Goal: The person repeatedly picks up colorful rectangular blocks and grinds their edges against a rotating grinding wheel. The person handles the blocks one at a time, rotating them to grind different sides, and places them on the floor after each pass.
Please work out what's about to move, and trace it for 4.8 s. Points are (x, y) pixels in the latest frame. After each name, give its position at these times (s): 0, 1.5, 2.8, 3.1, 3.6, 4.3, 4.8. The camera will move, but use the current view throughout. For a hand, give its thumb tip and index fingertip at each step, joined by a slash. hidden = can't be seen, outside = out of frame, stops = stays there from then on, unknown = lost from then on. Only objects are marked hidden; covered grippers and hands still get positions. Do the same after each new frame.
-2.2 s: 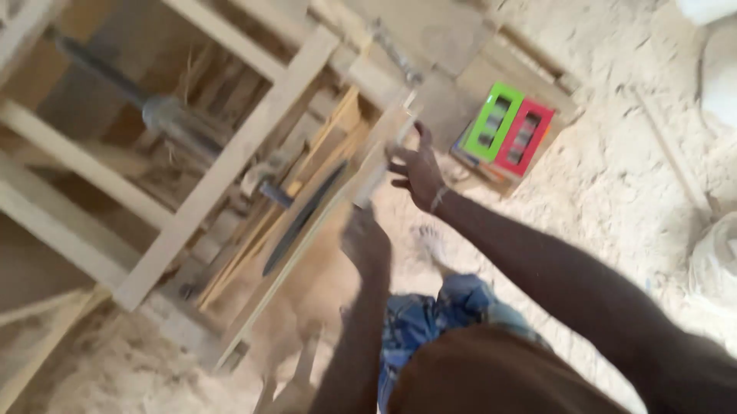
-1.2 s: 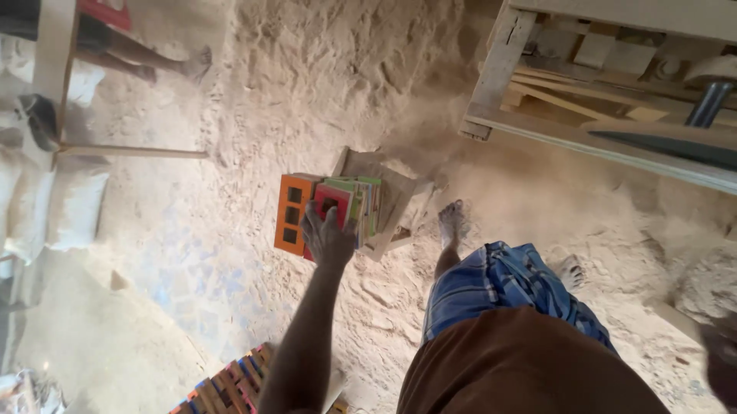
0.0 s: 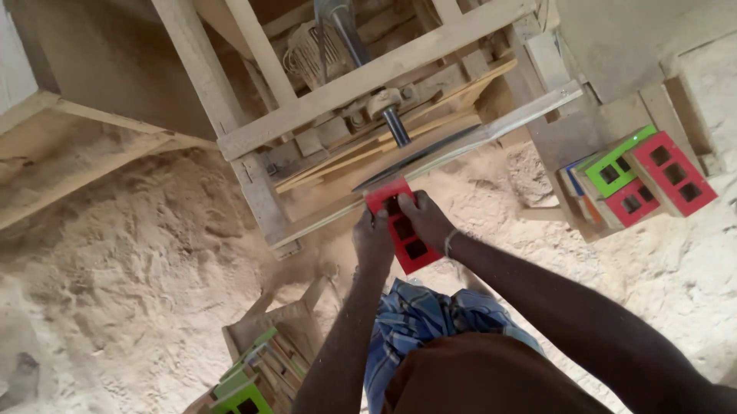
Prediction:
red block with three holes: (404, 227) (354, 210) (473, 211) (444, 213) (404, 183) (414, 224) (411, 196)
left hand: (383, 209)/(382, 203) (325, 236)/(330, 235) (422, 242)/(415, 215) (400, 246)/(384, 220) (373, 197)/(372, 194) (391, 211)/(386, 202) (394, 175)/(390, 178)
right hand: (402, 194)/(401, 203) (395, 188)/(388, 197) (523, 206)/(501, 183) (489, 203)/(474, 196) (438, 158)/(429, 168) (417, 206)/(416, 200) (413, 172)/(416, 185)

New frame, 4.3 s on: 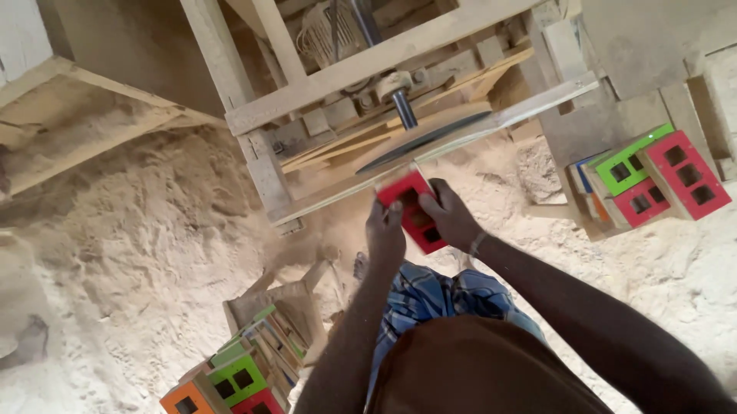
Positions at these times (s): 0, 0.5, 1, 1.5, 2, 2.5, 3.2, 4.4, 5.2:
red block with three holes: (416, 212) (412, 179) (455, 176) (431, 216) (398, 182) (455, 152) (524, 193) (445, 147) (393, 176)
left hand: (394, 197)/(389, 188) (398, 162)/(395, 165) (441, 160)/(433, 160) (386, 236)/(365, 223) (365, 203)/(369, 197) (421, 172)/(418, 168) (462, 224)/(445, 196) (411, 163)/(407, 161) (352, 199)/(358, 202)
right hand: (420, 194)/(420, 188) (418, 160)/(421, 174) (459, 154)/(453, 162) (453, 204)/(452, 189) (431, 171)/(417, 177) (491, 143)/(474, 152) (582, 185)/(546, 166) (486, 128)/(469, 134) (429, 160)/(422, 155)

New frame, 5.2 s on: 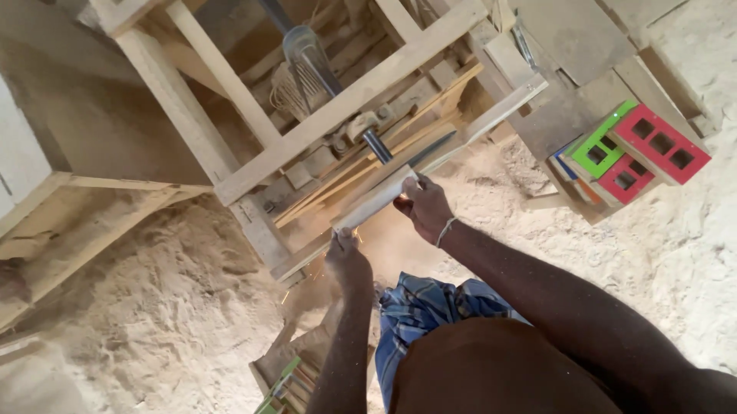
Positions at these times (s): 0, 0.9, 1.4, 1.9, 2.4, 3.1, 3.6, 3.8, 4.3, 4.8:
red block with three holes: (661, 144) (661, 144) (652, 161) (657, 78) stops
red block with three holes: (375, 201) (642, 182) (624, 144) stops
orange block with three holes: hidden hidden hidden hidden (240, 410) (376, 240) (362, 185) (354, 177) (399, 149) (405, 206)
left hand: (344, 231)/(351, 232) (499, 270)/(499, 262) (421, 283)/(412, 279) (378, 340)/(362, 340) (272, 391)/outside (380, 236)/(368, 225) (354, 179)/(355, 181) (354, 172)/(353, 178) (395, 147)/(393, 156) (383, 232)/(360, 218)
right hand: (409, 178)/(403, 174) (615, 187)/(648, 149) (684, 173)/(696, 167) (614, 110)/(627, 93) (483, 177)/(480, 166) (392, 218)/(388, 204) (370, 162)/(376, 175) (368, 156)/(372, 170) (408, 127)/(409, 143) (431, 200)/(431, 176)

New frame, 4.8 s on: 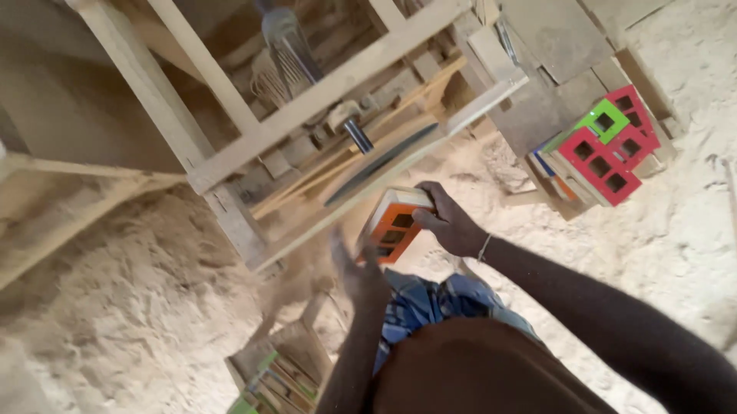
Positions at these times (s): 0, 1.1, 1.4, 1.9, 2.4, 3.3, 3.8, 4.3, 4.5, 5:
orange block with three holes: (394, 228) (391, 137) (449, 115) (511, 197) (426, 251) (355, 183) (401, 174) (353, 231) (341, 211) (420, 137)
left hand: (369, 248)/(346, 234) (368, 192)/(368, 195) (410, 164)/(406, 165) (423, 243)/(406, 221) (399, 264)/(390, 242) (361, 192)/(363, 195) (394, 181)/(388, 180) (322, 266)/(322, 261) (311, 249)/(312, 243) (384, 194)/(382, 193)
right hand: (416, 215)/(415, 192) (429, 144)/(421, 157) (472, 116)/(461, 128) (503, 186)/(484, 169) (427, 263)/(426, 218) (378, 179)/(384, 191) (412, 167)/(410, 168) (376, 210)/(373, 213) (365, 200)/(365, 209) (439, 148)/(432, 159)

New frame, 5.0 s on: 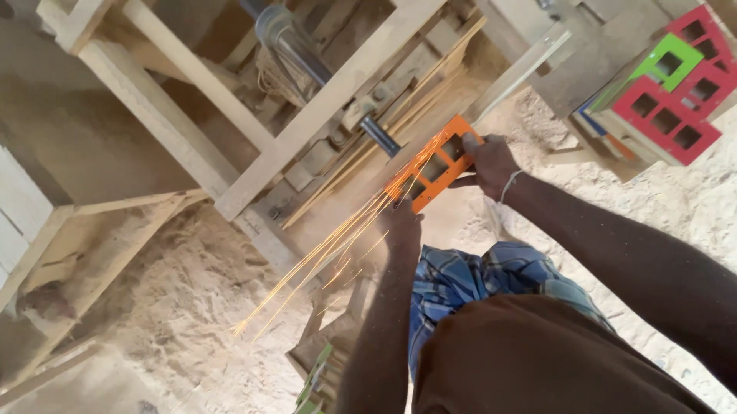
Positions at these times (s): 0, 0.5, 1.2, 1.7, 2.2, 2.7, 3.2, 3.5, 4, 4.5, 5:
orange block with three holes: (433, 166) (452, 178) (417, 156) (690, 49) hidden hidden hidden (704, 49) stops
green block with three holes: outside outside outside outside outside (305, 377) (312, 334) (407, 244) (391, 202) (419, 176) (439, 206)
left hand: (406, 196)/(404, 192) (423, 221)/(396, 208) (388, 201)/(384, 194) (533, 232)/(520, 208) (385, 361)/(365, 364) (281, 373)/(284, 401) (323, 336)/(303, 349) (398, 289)/(369, 284) (358, 198)/(356, 191) (385, 166)/(384, 170) (419, 206)/(397, 190)
right hand: (464, 136)/(457, 145) (508, 144)/(487, 147) (450, 131)/(443, 126) (702, 12)/outside unknown

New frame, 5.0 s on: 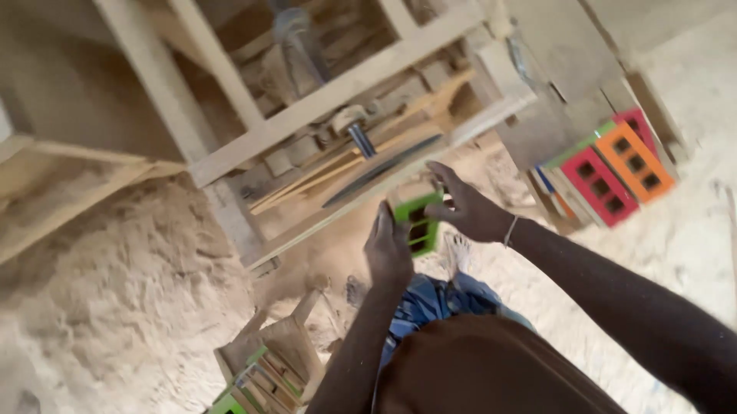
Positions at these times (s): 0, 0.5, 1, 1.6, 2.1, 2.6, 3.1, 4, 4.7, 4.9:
green block with three holes: (418, 223) (345, 222) (384, 185) (455, 164) (384, 229) (413, 197) (423, 221) (381, 187) (444, 193) (405, 217)
left hand: (403, 215)/(388, 197) (317, 244)/(323, 239) (356, 206)/(359, 203) (420, 188)/(407, 175) (361, 217)/(367, 218) (390, 186)/(391, 189) (402, 226)/(390, 207) (351, 214)/(354, 210) (405, 216)/(391, 200) (370, 246)/(348, 232)
right hand: (424, 202)/(421, 176) (380, 196)/(374, 205) (418, 161)/(412, 174) (468, 163)/(480, 149) (382, 202)/(382, 208) (412, 170)/(412, 184) (431, 221)/(430, 187) (413, 170)/(408, 181) (478, 175)/(465, 167) (441, 200)/(436, 186)

